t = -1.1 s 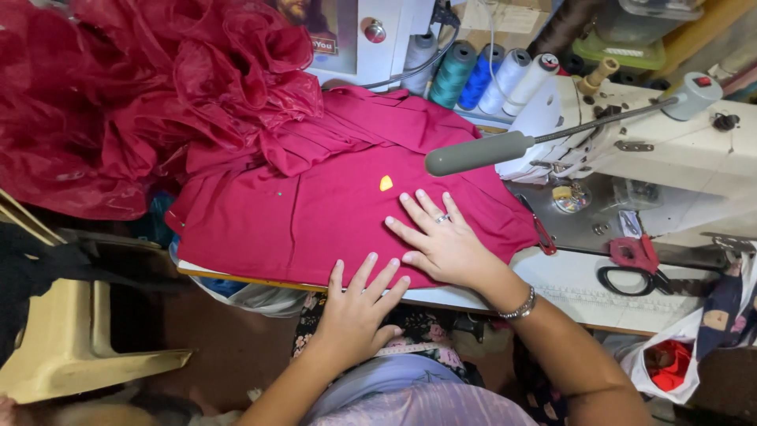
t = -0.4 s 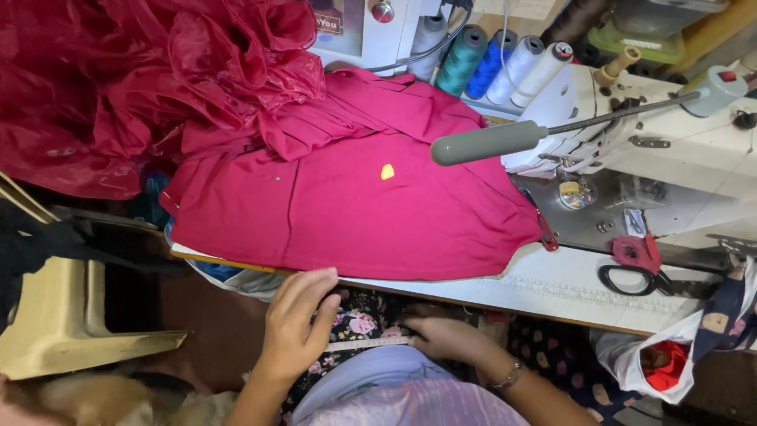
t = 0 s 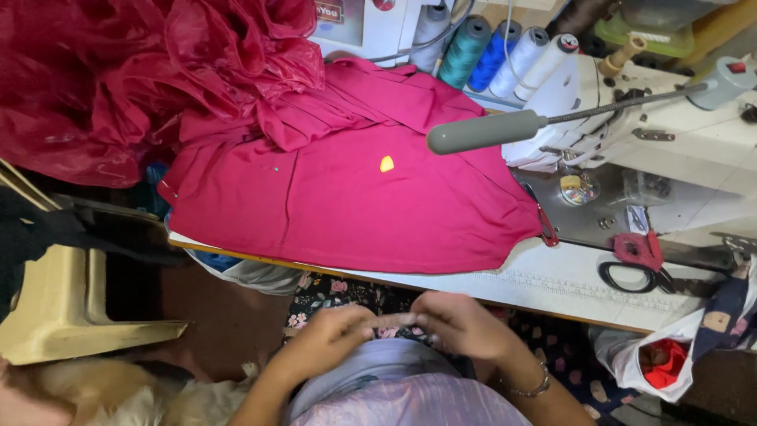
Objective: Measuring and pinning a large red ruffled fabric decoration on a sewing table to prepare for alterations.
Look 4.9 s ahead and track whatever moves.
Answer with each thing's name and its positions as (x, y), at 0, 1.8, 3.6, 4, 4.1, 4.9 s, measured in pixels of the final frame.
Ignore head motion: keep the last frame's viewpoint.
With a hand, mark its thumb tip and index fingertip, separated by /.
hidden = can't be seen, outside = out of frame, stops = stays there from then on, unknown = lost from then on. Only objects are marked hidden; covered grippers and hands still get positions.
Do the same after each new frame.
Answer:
pale measuring tape: (393, 319) (410, 305) (357, 331) (485, 327) (524, 347) (436, 319)
left hand: (369, 329)/(377, 324) (238, 286)/(234, 277) (347, 348)/(347, 347) (346, 358)/(349, 354) (335, 350)/(335, 350) (291, 322)/(291, 324)
right hand: (415, 318)/(413, 326) (502, 294)/(508, 297) (354, 350)/(322, 304) (669, 320)/(652, 315) (706, 324)/(695, 318) (597, 321)/(589, 302)

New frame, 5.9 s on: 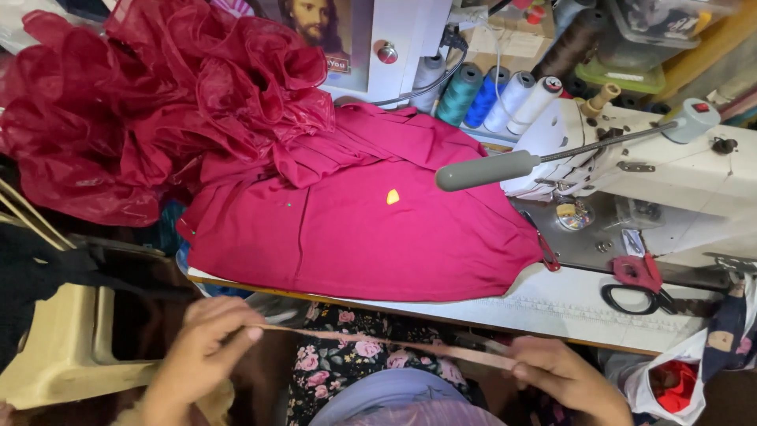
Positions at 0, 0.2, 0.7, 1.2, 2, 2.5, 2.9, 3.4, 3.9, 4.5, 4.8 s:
pale measuring tape: (390, 343) (392, 311) (349, 316) (378, 290) (383, 271) (370, 276) (371, 265) (349, 258) (362, 270) (373, 300) (363, 292)
left hand: (262, 330)/(264, 332) (298, 348)/(297, 352) (322, 297)/(322, 297) (376, 239)/(375, 236) (376, 291)/(376, 272) (360, 269)/(366, 260) (366, 274)/(376, 266) (351, 283)/(346, 275) (355, 285)/(367, 279) (369, 342)/(375, 341) (356, 334)/(358, 341)
right hand: (513, 367)/(512, 385) (479, 381)/(458, 345) (374, 357)/(359, 354) (371, 327)/(357, 322) (376, 322)/(370, 327) (368, 342)/(362, 313) (395, 304)/(391, 296) (399, 295)/(396, 299) (395, 285)/(388, 271) (359, 232)/(364, 233) (360, 236)/(366, 238)

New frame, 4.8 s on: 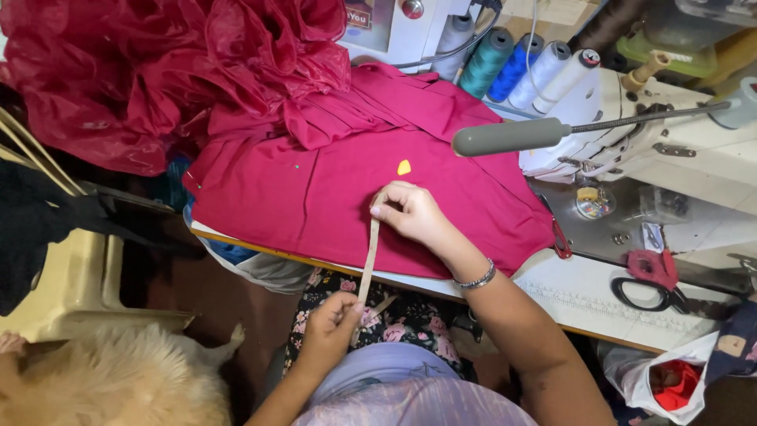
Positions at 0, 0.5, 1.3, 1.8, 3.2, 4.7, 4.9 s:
pale measuring tape: (369, 265) (373, 251) (377, 250) (376, 251) (376, 251) (380, 221) (378, 236)
left hand: (359, 306)/(361, 313) (364, 299)/(356, 282) (382, 277)/(366, 269) (378, 277)/(368, 274) (375, 280)/(372, 276) (379, 260)/(381, 244) (380, 265)/(383, 221)
right hand: (371, 208)/(377, 211) (370, 214)/(378, 214) (374, 214)/(382, 213) (375, 215)/(382, 212) (375, 216)/(383, 213) (395, 203)/(388, 205) (396, 203)/(389, 207)

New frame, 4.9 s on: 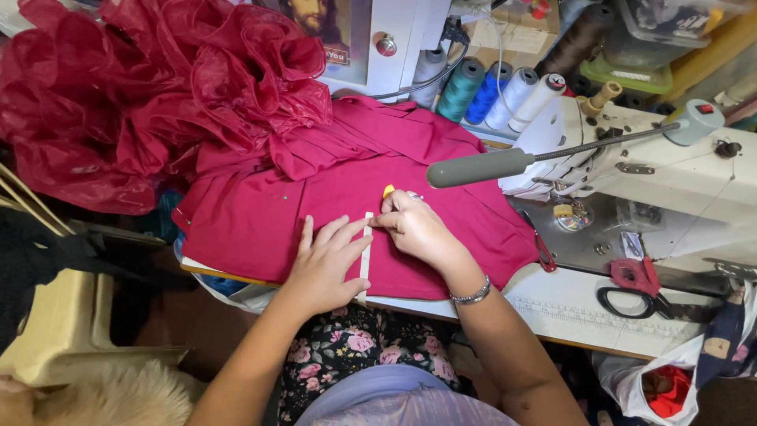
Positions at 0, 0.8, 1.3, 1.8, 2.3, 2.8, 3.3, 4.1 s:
yellow tailor's chalk: (388, 189) (386, 191) (371, 205) (367, 208) (376, 206) (384, 204) (365, 207) (416, 198)
right hand: (382, 224)/(375, 229) (388, 197)/(387, 188) (372, 211)/(377, 206) (367, 212)/(371, 209) (372, 210)/(370, 215) (386, 206)/(388, 205) (366, 213)/(370, 209) (417, 204)/(420, 200)

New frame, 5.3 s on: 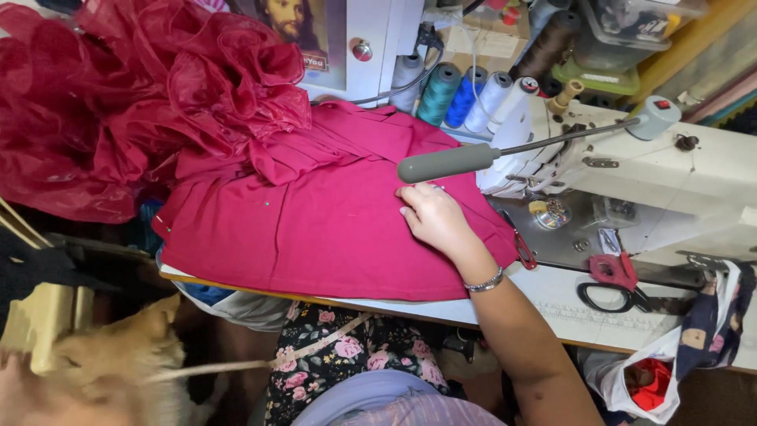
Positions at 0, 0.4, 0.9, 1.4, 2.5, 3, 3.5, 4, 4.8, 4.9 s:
pale measuring tape: (278, 360) (371, 313) stops
left hand: (173, 385)/(161, 373) (269, 331)/(261, 319) (315, 315)/(315, 303) (338, 299)/(344, 291) (348, 298)/(347, 295) stops
right hand: (402, 211)/(401, 198) (405, 208)/(395, 180) (426, 269)/(426, 271) (404, 284)/(394, 281) (465, 286)/(451, 276) (490, 263)/(491, 250) (486, 244)/(484, 236) (449, 285)/(448, 280) (439, 283)/(434, 274) (435, 285)/(430, 275)

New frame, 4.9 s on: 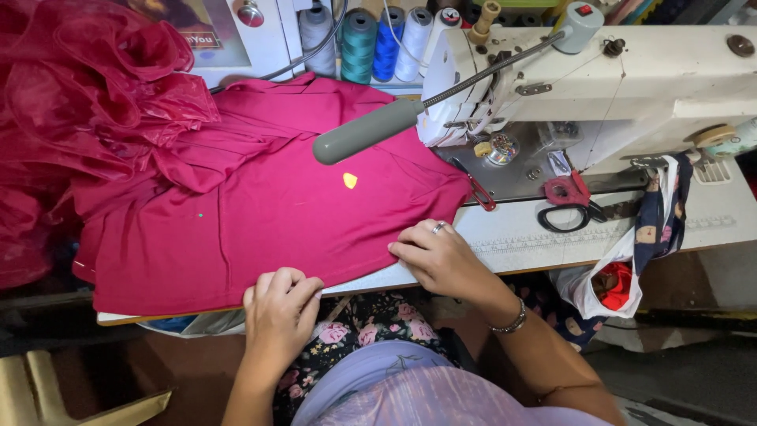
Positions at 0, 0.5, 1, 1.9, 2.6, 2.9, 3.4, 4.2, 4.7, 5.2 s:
small sewing pin: hidden hidden hidden hidden hidden hidden (521, 155) (344, 257) (312, 204) (307, 189)
left hand: (319, 294)/(318, 288) (318, 294)/(318, 291) (318, 295)/(318, 291) (321, 291)/(322, 277) (321, 288)/(322, 277) (320, 288)/(321, 278) (320, 288)/(322, 278) (319, 289)/(324, 280) (323, 283)/(322, 277) (323, 276)/(316, 244)
right hand: (400, 257)/(392, 249) (397, 260)/(374, 258) (380, 267)/(377, 260) (493, 183)/(488, 181) (505, 129)/(509, 131) (506, 128)/(515, 136) (523, 158)/(525, 158) (344, 262)/(352, 266) (314, 199)/(319, 205) (311, 185)/(313, 189)

